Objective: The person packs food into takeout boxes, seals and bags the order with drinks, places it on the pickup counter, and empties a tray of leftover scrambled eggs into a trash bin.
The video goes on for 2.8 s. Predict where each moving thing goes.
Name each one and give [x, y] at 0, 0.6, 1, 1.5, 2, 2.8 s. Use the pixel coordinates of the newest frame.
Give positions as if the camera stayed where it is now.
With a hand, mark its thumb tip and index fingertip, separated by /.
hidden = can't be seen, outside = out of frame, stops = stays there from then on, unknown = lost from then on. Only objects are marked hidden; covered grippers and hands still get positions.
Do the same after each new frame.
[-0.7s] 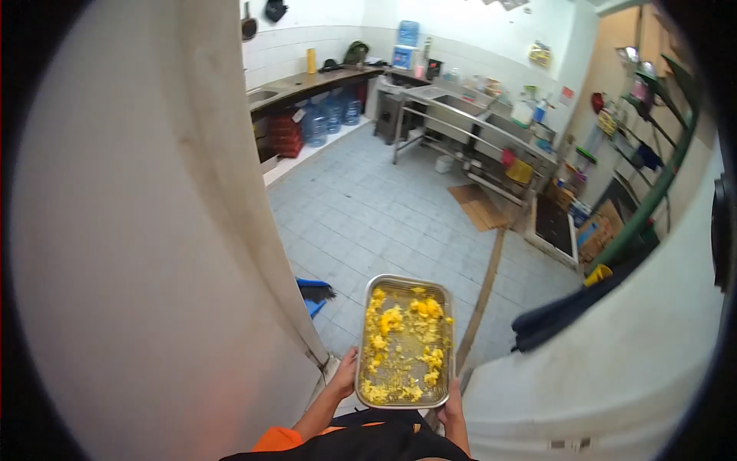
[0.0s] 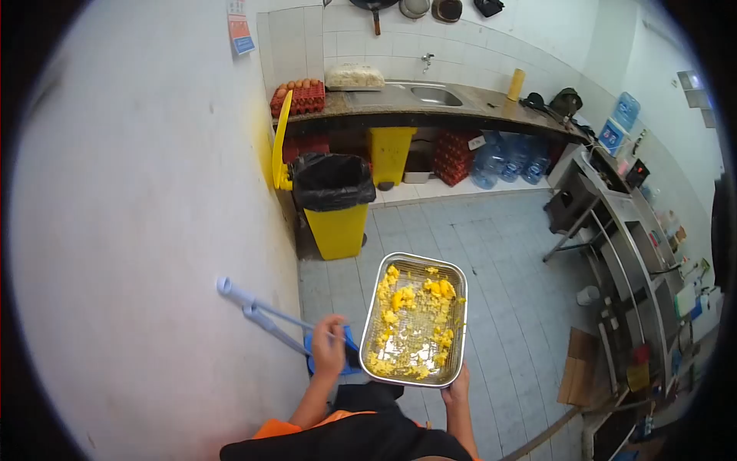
steel tray of scrambled egg leftovers: [415, 320] [402, 306] [353, 235] [356, 229] [352, 227] [357, 230]
slotted metal tray insert: [412, 325] [403, 307] [336, 248] [339, 229] [330, 222] [347, 219]
left hand: [343, 327]/[342, 319] [417, 345]/[418, 341] [333, 249]/[335, 249] [332, 234]/[334, 235] [328, 227]/[329, 228] [345, 228]/[344, 229]
right hand: [456, 358]/[449, 350] [437, 319]/[441, 304] [369, 235]/[359, 222] [359, 223]/[354, 217] [356, 211]/[353, 203] [353, 210]/[355, 207]

